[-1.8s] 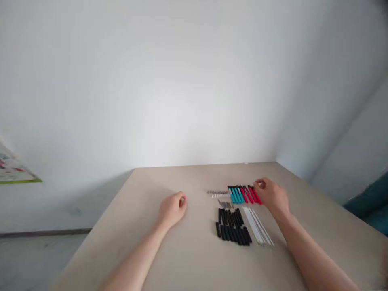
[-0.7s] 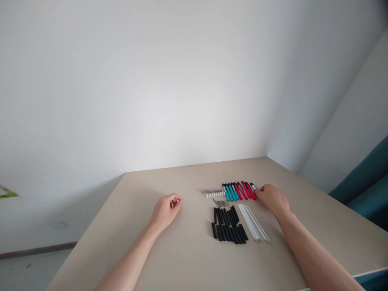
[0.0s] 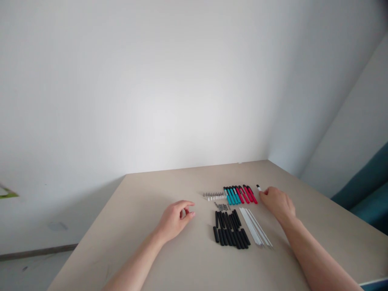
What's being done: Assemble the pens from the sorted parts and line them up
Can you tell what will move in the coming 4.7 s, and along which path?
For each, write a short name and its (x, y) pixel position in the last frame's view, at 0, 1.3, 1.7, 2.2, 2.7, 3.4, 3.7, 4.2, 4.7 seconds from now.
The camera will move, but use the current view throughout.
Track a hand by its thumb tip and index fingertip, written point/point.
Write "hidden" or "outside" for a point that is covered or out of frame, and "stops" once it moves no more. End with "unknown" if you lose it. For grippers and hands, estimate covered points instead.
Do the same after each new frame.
white pen barrel with black clicker: (260, 190) (193, 202) (191, 201) (193, 206) (195, 206) (194, 204) (191, 200) stops
left hand: (193, 213)/(195, 207) (188, 204)/(190, 208) (192, 205)/(192, 206) (192, 209)/(193, 212) (193, 208)/(196, 211) (193, 207)/(196, 209) (192, 204)/(192, 205) stops
right hand: (262, 191)/(264, 197) (221, 190)/(219, 190) (216, 197)/(213, 198) (207, 197)/(206, 200) (206, 201)/(200, 200) (212, 198)/(204, 195) (237, 192)/(239, 196) (255, 211)/(258, 214) (250, 210)/(254, 214)

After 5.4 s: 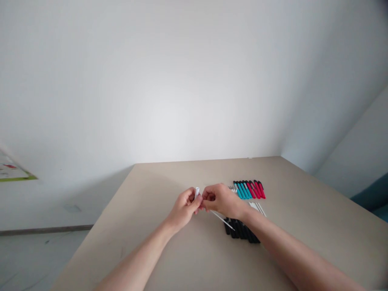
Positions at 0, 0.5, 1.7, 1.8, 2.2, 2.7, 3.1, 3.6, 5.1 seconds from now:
white pen barrel with black clicker: (196, 193) (188, 189) (196, 201) (196, 201) (193, 204) (193, 204) stops
thin white ink refill: (222, 220) (207, 193) (207, 193) (208, 194) (204, 194) (204, 195) (205, 195) (204, 197) (205, 200)
left hand: (204, 196)/(200, 202) (199, 193)/(196, 192) (203, 200)/(206, 201) (203, 200)/(206, 200) (202, 198)/(203, 207) (201, 200)/(204, 205) (200, 200)/(201, 206) (200, 201)/(200, 209) (203, 202)/(201, 211)
right hand: (202, 203)/(204, 207) (209, 200)/(204, 194) (206, 196)/(204, 195) (208, 193)/(206, 192) (210, 190)/(208, 191) (227, 183)/(223, 182) (226, 188)/(222, 190) (228, 196)/(228, 200) (213, 196)/(210, 199)

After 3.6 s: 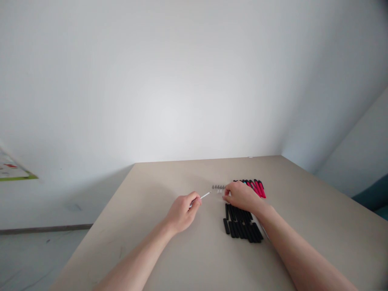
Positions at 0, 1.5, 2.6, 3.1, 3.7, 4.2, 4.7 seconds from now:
right hand: (228, 195)/(228, 199) (213, 195)/(210, 198) (221, 190)/(218, 193) (213, 187)/(212, 189) (217, 192)/(214, 195) (218, 184)/(215, 181) (216, 186)/(214, 188)

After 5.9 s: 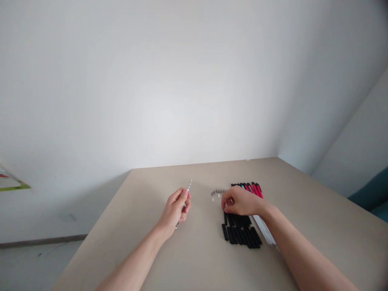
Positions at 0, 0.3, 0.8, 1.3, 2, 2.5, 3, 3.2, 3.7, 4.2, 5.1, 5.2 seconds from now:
white pen barrel with black clicker: (183, 208) (183, 209) hidden hidden (191, 212) (192, 210) (192, 211) (193, 211) (192, 212) (192, 212) hidden hidden
thin white ink refill: (189, 186) (191, 189) (201, 200) (202, 201) hidden hidden hidden hidden hidden hidden hidden hidden
small metal spring: (190, 185) (191, 188) (202, 200) (203, 201) hidden hidden hidden hidden hidden hidden hidden hidden
black lower pen tube: (226, 217) (221, 218) (211, 191) (210, 193) (200, 207) stops
left hand: (188, 190)/(189, 200) (190, 192)/(190, 202) (199, 202)/(198, 213) (200, 203)/(198, 215) (201, 211)/(196, 221) (201, 211)/(198, 218) (200, 211)/(194, 221) (199, 211)/(195, 221) (198, 212)/(194, 221) (198, 213)/(195, 221) (197, 208)/(195, 218) (196, 207)/(195, 218)
right hand: (228, 210)/(223, 211) (227, 218)/(220, 219) (212, 190)/(213, 190) (211, 192)/(212, 192) (203, 206)/(210, 216) (202, 207)/(204, 210) (202, 207)/(205, 211) (203, 206)/(208, 213) stops

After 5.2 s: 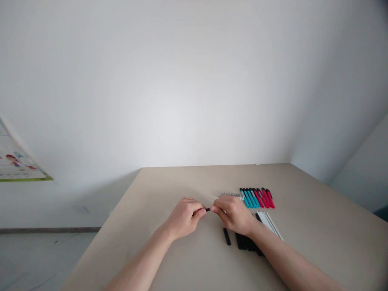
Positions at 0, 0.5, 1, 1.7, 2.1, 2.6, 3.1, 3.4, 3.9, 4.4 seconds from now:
white pen barrel with black clicker: hidden hidden hidden hidden hidden hidden (203, 217) (204, 220) (222, 244) (213, 230)
black lower pen tube: (207, 209) (209, 206) (206, 202) (207, 206) (208, 206) (203, 198) (216, 217) (216, 222) (236, 252) (226, 230)
black rubber grip sleeve: (227, 237) (227, 237) (227, 237) (227, 237) (226, 236) (220, 201) (222, 195) (222, 195) (226, 190) (225, 190)
black rubber grip sleeve: (239, 241) (239, 241) (239, 241) (239, 241) (231, 237) (222, 231) (212, 231) (220, 258) (229, 252) (238, 245)
left hand: (205, 209)/(203, 220) (201, 208)/(201, 217) (198, 205)/(200, 212) (200, 208)/(201, 215) (201, 208)/(201, 216) (197, 201)/(198, 208) (209, 218)/(209, 224) (218, 244)/(213, 228) (222, 249)/(228, 244) (229, 236)/(228, 234)
right hand: (211, 209)/(218, 216) (213, 210)/(218, 211) (237, 188)/(237, 190) (238, 213)/(241, 214) (233, 248)/(224, 229) (226, 208)/(216, 197) (229, 200)/(218, 186) (229, 200)/(218, 191) (232, 195)/(223, 188) (231, 195)/(222, 189)

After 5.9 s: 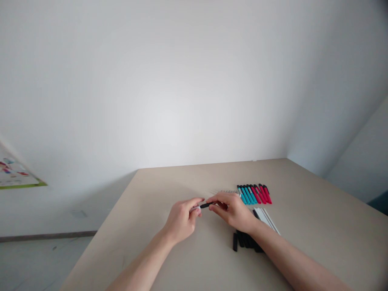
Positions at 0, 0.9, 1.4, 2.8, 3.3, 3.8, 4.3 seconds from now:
black rubber grip sleeve: (215, 203) (205, 207) (206, 211) (202, 196) (203, 197) (203, 197) (204, 202)
left hand: (198, 209)/(205, 203) (196, 210)/(192, 223) (192, 213)/(195, 219) (195, 202)/(195, 212) (196, 202)/(196, 212) (195, 203)/(195, 212) (196, 207)/(193, 216)
right hand: (211, 205)/(206, 204) (210, 206)/(208, 209) (211, 211)/(219, 220) (227, 191)/(223, 190) (218, 194)/(216, 195) (215, 191)/(212, 191) (213, 197)/(210, 199)

